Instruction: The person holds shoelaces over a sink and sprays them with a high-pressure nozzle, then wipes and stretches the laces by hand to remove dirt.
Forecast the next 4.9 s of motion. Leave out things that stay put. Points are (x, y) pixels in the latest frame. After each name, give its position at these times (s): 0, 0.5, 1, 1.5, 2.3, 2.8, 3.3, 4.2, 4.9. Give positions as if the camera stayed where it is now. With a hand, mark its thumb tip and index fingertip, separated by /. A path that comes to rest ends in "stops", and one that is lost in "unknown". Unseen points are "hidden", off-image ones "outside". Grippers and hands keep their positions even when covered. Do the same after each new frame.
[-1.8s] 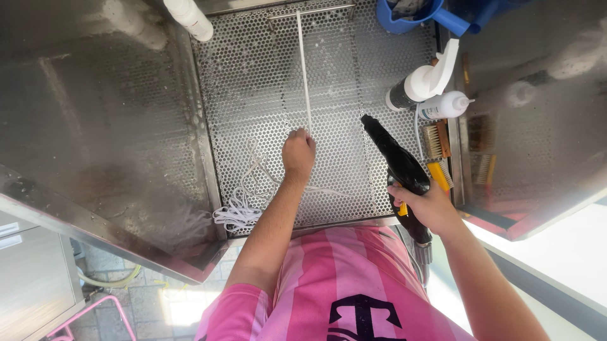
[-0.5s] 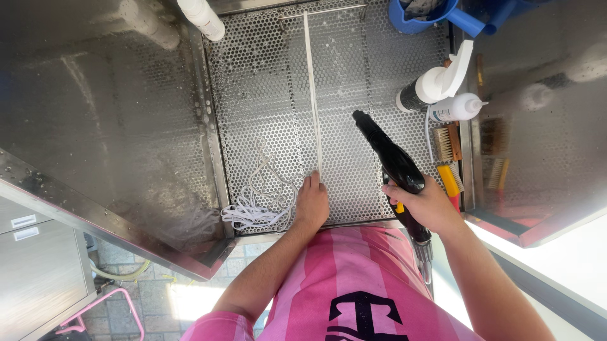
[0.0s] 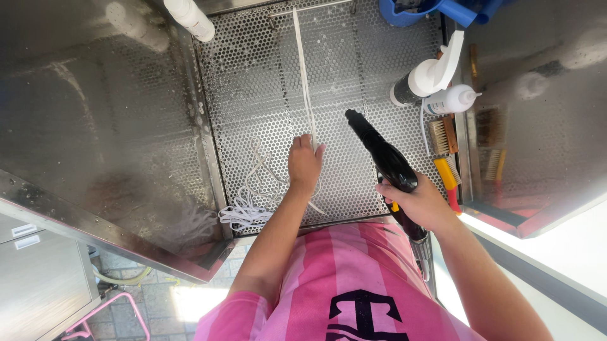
black high-pressure spray gun: (394, 169) (389, 177) (384, 184) (386, 161) (388, 142) (397, 137) (407, 128) stops
white shoelace: (308, 104) (311, 103) (314, 102) (315, 100) (313, 98) (303, 102) (309, 107) (290, 105) (272, 114)
left hand: (319, 149)/(309, 142) (322, 154)/(321, 152) (329, 160)/(323, 154) (328, 161)/(325, 159) (327, 164)/(324, 157) (308, 158)/(314, 155) (316, 168)/(320, 167) (290, 168)/(287, 157) (313, 202)/(299, 209)
right hand: (380, 189)/(384, 192) (377, 199)/(382, 201) (374, 210)/(381, 211) (371, 188)/(382, 194) (369, 169)/(377, 174) (382, 149)/(385, 152) (360, 166)/(368, 151) (324, 121)/(330, 109) (335, 157)/(336, 158)

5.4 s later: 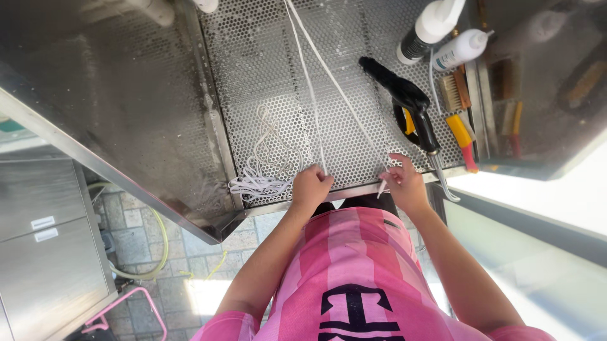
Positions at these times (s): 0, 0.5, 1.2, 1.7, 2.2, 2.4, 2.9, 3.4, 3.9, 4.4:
black high-pressure spray gun: (408, 95) (408, 95) (408, 95) (408, 95) (408, 95) (408, 95) (408, 95) (416, 121) (478, 249) (476, 285)
white shoelace: (311, 90) (335, 114) (370, 179) (373, 180) (371, 179) (374, 180) (369, 177) (369, 190) (354, 201) (364, 206)
left hand: (330, 177)/(323, 179) (367, 190)/(370, 193) (390, 246)/(394, 245) (391, 244)/(396, 245) (395, 250)/(397, 247) (397, 256)/(398, 248) (398, 251)/(403, 251) (390, 262)/(396, 254) (375, 259)/(381, 261) (380, 256)/(387, 257)
right hand: (386, 176)/(388, 165) (421, 220)/(419, 216) (397, 235)/(394, 232) (397, 237)/(395, 236) (393, 240)/(391, 239) (393, 243)/(390, 243) (408, 224)/(412, 211) (445, 190)/(440, 186) outside outside

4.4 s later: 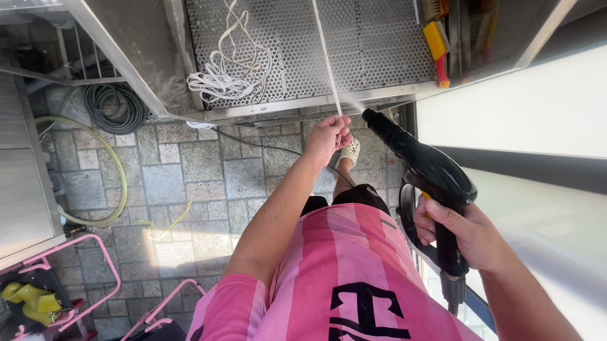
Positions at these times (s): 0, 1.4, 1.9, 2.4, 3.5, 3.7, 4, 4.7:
black high-pressure spray gun: (434, 173) (417, 148) (416, 142) (416, 138) (414, 140) (411, 139) (409, 116) (383, 77)
white shoelace: (327, 59) (324, 55) (326, 56) (325, 57) (326, 56) (326, 55) (327, 55) (359, 33)
left hand: (341, 121)/(348, 123) (343, 127)/(351, 132) (345, 128)/(352, 133) (345, 129)/(353, 135) (346, 130)/(354, 136) (346, 130)/(353, 135) (346, 128)/(353, 134) (383, 112)/(393, 115)
right hand: (431, 204)/(422, 211) (406, 172)/(407, 182) (405, 167)/(407, 177) (405, 162)/(406, 172) (402, 157)/(405, 170) (399, 155)/(405, 170) (397, 147)/(396, 142) (385, 91)/(386, 86)

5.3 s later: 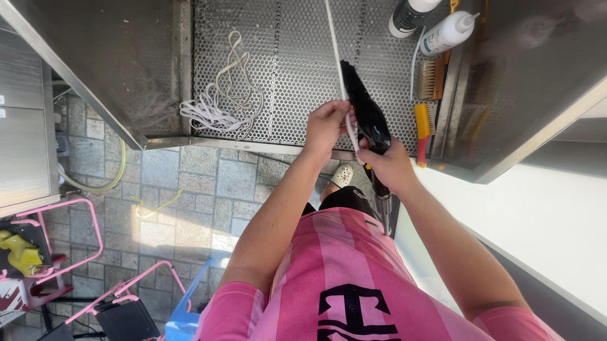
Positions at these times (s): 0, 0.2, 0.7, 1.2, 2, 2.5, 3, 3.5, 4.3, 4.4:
black high-pressure spray gun: (371, 121) (376, 131) (385, 177) (375, 175) (375, 155) (377, 128) (375, 128) (353, 94) (351, 36) (349, 22)
white shoelace: (340, 76) (317, 75) (312, 66) (317, 61) (320, 58) (317, 56) (318, 55) (322, 24) outside outside
left hand: (344, 103)/(352, 107) (320, 111)/(329, 114) (317, 122)/(323, 126) (320, 117)/(325, 123) (322, 115)/(328, 121) (322, 115)/(328, 122) (320, 117)/(327, 124) (330, 105)/(334, 114) (330, 65)/(336, 65) (320, 4)/(329, 8)
right hand: (358, 153)/(364, 145) (362, 156)/(368, 157) (366, 198)/(373, 203) (356, 197)/(363, 204) (355, 177)/(364, 185) (357, 151)/(367, 163) (354, 150)/(363, 161) (341, 122)/(352, 118) (341, 60)/(350, 56) (337, 48)/(345, 45)

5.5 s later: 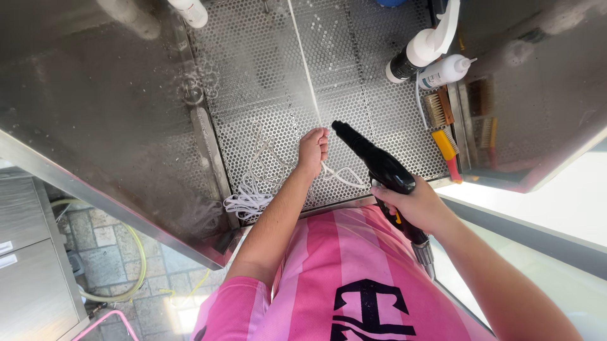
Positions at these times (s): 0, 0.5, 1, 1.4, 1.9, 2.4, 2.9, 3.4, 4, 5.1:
black high-pressure spray gun: (387, 170) (391, 164) (389, 138) (383, 113) (379, 103) (383, 107) (386, 107) (430, 137) (434, 159) (417, 170)
white shoelace: (311, 90) (308, 85) (309, 87) (307, 84) (308, 86) (292, 92) (261, 94) (328, 45) (335, 98) (312, 111)
left hand: (321, 131)/(326, 135) (321, 131)/(327, 135) (322, 132)/(328, 137) (320, 131)/(327, 137) (322, 142)/(318, 137) (296, 137)/(299, 140) (260, 118)/(265, 124) (341, 76)/(342, 73) (338, 147)/(348, 147) (328, 169)/(341, 170)
right hand: (375, 191)/(381, 198) (379, 185)/(391, 195) (373, 159)/(386, 173) (366, 133)/(378, 147) (361, 124)/(374, 138) (368, 128)/(373, 135) (370, 131)/(376, 134) (414, 160)/(417, 160) (423, 182)/(426, 183) (409, 198)/(412, 192)

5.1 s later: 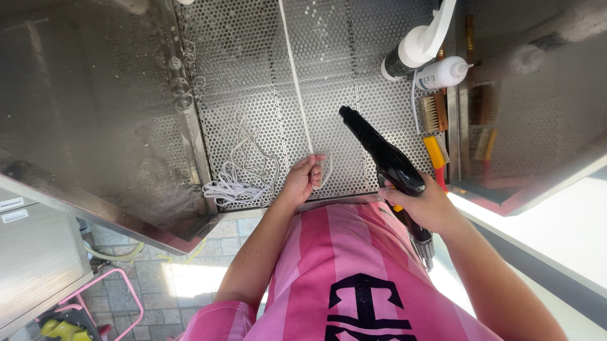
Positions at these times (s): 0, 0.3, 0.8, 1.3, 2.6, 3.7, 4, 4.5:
black high-pressure spray gun: (395, 166) (389, 171) (395, 200) (415, 231) (419, 337) (411, 320) (410, 302) (410, 273)
white shoelace: (299, 93) (301, 96) (308, 125) (314, 175) (320, 199) (319, 197) (319, 196) (325, 193)
left hand: (312, 156)/(325, 158) (311, 164)/(323, 164) (317, 188)/(327, 183) (317, 224)/(323, 222) (340, 257)/(344, 251) (342, 261)/(346, 255) (343, 262)/(347, 255) (348, 261)/(351, 254)
right hand: (382, 195)/(387, 188) (376, 197)/(384, 190) (383, 229)/(388, 222) (405, 253)/(407, 244) outside outside/(407, 339) (398, 332)/(404, 325) (395, 299)/(402, 294)

